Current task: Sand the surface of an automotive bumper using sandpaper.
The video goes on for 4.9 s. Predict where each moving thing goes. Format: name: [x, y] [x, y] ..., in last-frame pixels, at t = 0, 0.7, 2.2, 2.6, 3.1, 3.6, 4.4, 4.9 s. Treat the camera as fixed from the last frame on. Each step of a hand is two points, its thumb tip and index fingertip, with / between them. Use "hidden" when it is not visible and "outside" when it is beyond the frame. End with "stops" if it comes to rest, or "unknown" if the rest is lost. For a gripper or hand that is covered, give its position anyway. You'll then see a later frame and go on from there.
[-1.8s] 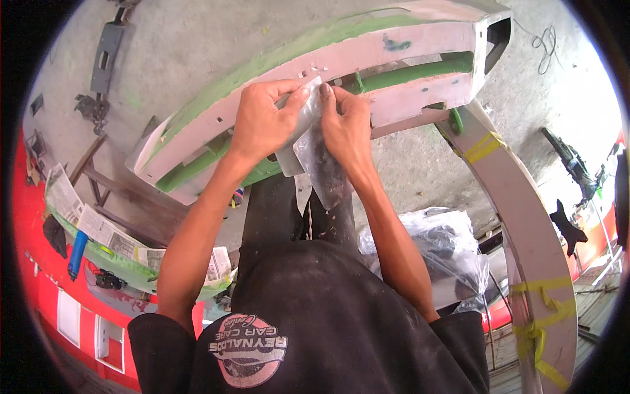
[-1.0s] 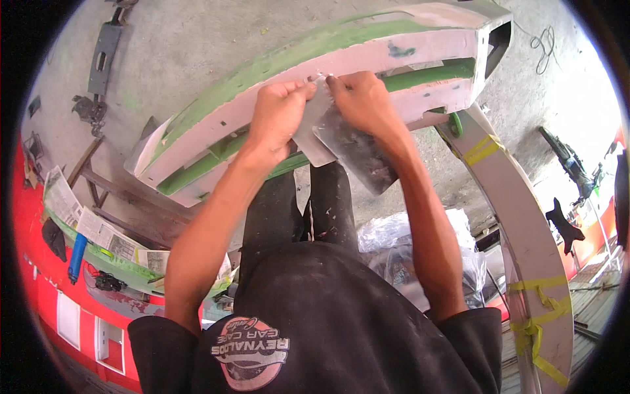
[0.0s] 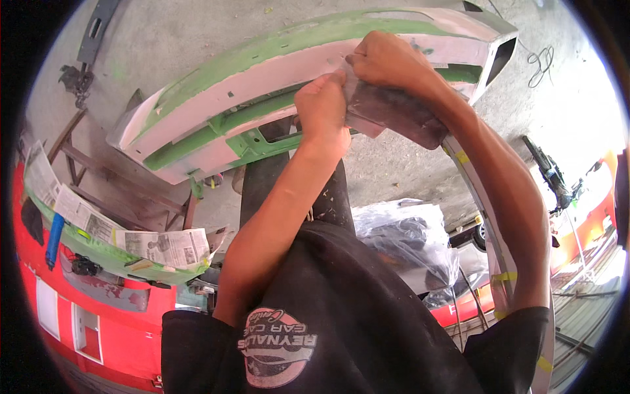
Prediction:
small light gray sandpaper sheet: [354, 113] [314, 112] [344, 103] [365, 100] [351, 109] [307, 108] [297, 98] [324, 97]
large dark gray sandpaper sheet: [397, 111] [348, 128] [394, 110] [408, 88] [390, 115] [330, 131] [315, 143] [365, 131]
left hand: [341, 71]/[350, 72] [328, 64]/[325, 74] [337, 72]/[345, 70] [344, 65]/[351, 63] [337, 68]/[344, 75] [325, 59]/[319, 66] [318, 62]/[308, 67] [327, 64]/[331, 74]
right hand: [355, 60]/[372, 67] [342, 61]/[340, 81] [354, 61]/[364, 64] [351, 54]/[366, 48] [353, 55]/[365, 64] [340, 61]/[332, 75] [334, 71]/[320, 87] [352, 65]/[350, 72]

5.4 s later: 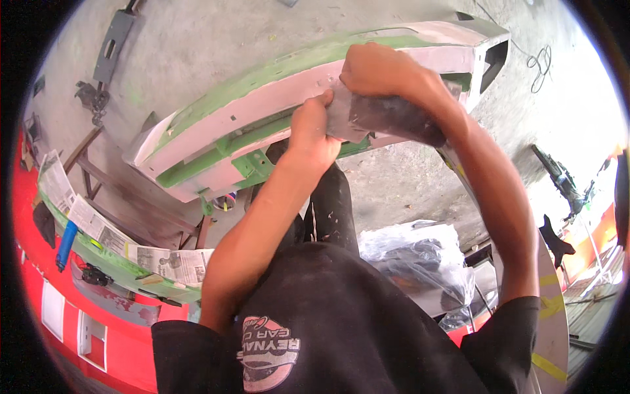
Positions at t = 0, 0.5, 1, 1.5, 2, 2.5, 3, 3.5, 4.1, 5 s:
small light gray sandpaper sheet: [342, 114] [361, 106] [354, 108] [327, 118] [285, 119] [249, 112] [251, 161] [239, 211] [236, 251] [319, 161]
large dark gray sandpaper sheet: [397, 117] [404, 72] [401, 100] [366, 143] [293, 152] [252, 146] [350, 173] [363, 157] [367, 165] [372, 173]
left hand: [328, 93]/[339, 89] [347, 86]/[349, 79] [337, 86]/[347, 85] [320, 90]/[328, 96] [313, 75]/[304, 78] [305, 85]/[296, 80] [264, 125]/[258, 123] [230, 187]/[230, 188] [240, 234]/[240, 231] [275, 262]/[271, 251]
right hand: [350, 73]/[358, 76] [344, 66]/[347, 62] [351, 70]/[359, 64] [335, 84]/[344, 91] [322, 88]/[301, 104] [303, 96]/[278, 110] [333, 113]/[355, 81] [310, 140]/[307, 104] [333, 172]/[338, 150] [326, 167]/[334, 158]

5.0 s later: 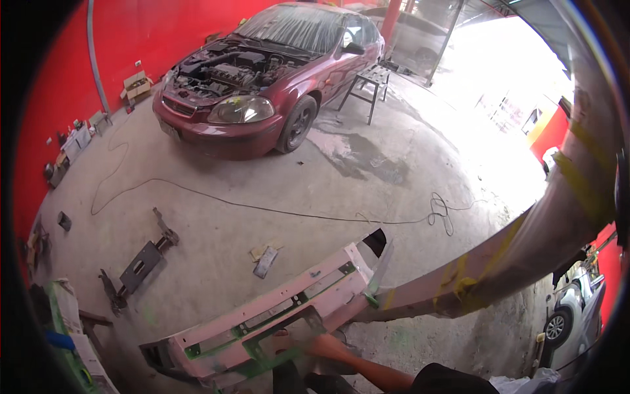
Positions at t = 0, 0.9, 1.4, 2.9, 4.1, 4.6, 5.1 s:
small light gray sandpaper sheet: [295, 340] [234, 385] [226, 357] [249, 343] [247, 343] [238, 340] [227, 321]
large dark gray sandpaper sheet: [340, 350] outside [262, 380] [280, 343] [279, 348] [267, 358] [245, 363]
left hand: outside [236, 384]/[232, 380] [223, 345]/[221, 343] [238, 331]/[240, 332] [237, 332]/[239, 332] [232, 327]/[232, 328] [228, 319]/[228, 317]
right hand: [305, 354]/[311, 351] [244, 367]/[247, 371] [238, 348]/[244, 355] [245, 324]/[254, 330] [246, 329]/[255, 337] [244, 328]/[247, 340] [234, 327]/[225, 340]

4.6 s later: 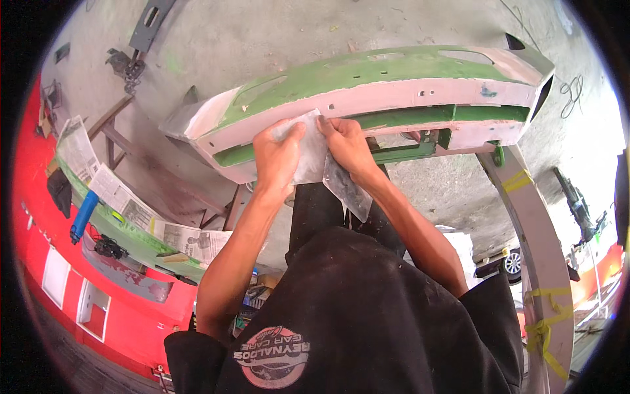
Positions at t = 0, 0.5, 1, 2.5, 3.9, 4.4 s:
small light gray sandpaper sheet: [308, 150] [295, 123] [300, 130] [275, 133] [305, 125] [296, 179]
large dark gray sandpaper sheet: [346, 187] [312, 195] [292, 185] [284, 178] [341, 159] [360, 167]
left hand: [300, 125]/[299, 120] [297, 122]/[297, 112] [298, 119]/[302, 109] [300, 101]/[296, 91] [301, 103]/[301, 98] [284, 158]/[291, 148]
right hand: [320, 120]/[319, 138] [303, 121]/[283, 141] [298, 112]/[270, 120] [294, 105]/[270, 122] [319, 104]/[320, 115] [342, 112]/[343, 105]

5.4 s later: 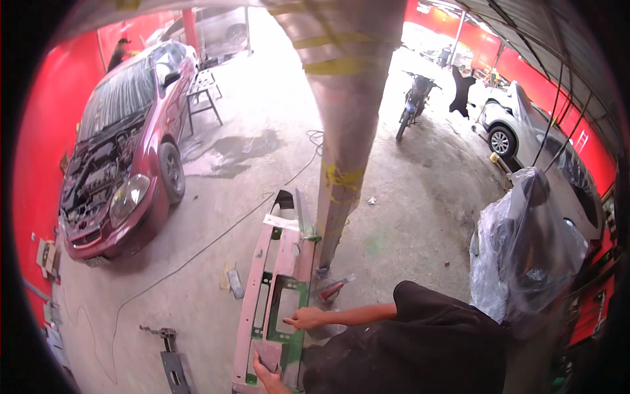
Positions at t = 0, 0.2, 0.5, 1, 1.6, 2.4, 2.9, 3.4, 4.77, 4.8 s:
small light gray sandpaper sheet: [268, 355] [276, 342] [293, 328] [262, 332] [311, 298] [324, 291] [317, 287] [322, 291] hidden hidden
large dark gray sandpaper sheet: [325, 329] [339, 319] [359, 300] [375, 215] [361, 291] [363, 295] [353, 295] [359, 292] [380, 304] [380, 304]
left hand: [253, 353]/[260, 348] [262, 340]/[269, 334] [278, 327]/[285, 321] [247, 328]/[254, 320] [295, 288]/[302, 292] [329, 372]/[329, 363] [313, 376]/[314, 378] [312, 393]/outside [287, 382]/[293, 382] [286, 382]/[292, 382]
right hand: [283, 323]/[298, 328] [300, 305]/[311, 313] [330, 280]/[335, 289] [375, 175]/[372, 181] [316, 291]/[328, 293] [326, 286]/[339, 286] [317, 282]/[328, 282] [323, 288]/[335, 287] [386, 306]/[391, 302] [385, 306]/[391, 302]

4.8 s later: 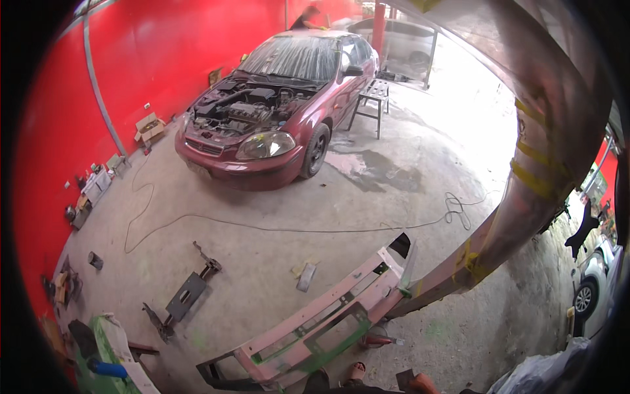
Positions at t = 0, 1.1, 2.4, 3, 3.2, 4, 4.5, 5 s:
small light gray sandpaper sheet: hidden [405, 371] hidden hidden hidden hidden hidden [340, 380]
large dark gray sandpaper sheet: [406, 379] hidden [422, 387] hidden hidden hidden [428, 368] [371, 383]
left hand: [279, 379]/[282, 382] [280, 376]/[283, 378] outside [298, 388]/[299, 390] [297, 385]/[298, 387] outside outside [330, 364]/[325, 364]
right hand: [408, 384]/[414, 384] [406, 371]/[419, 361] [429, 382]/[423, 388] [412, 378]/[408, 385] [410, 380]/[406, 386] outside [410, 349]/[410, 355] [341, 366]/[346, 367]

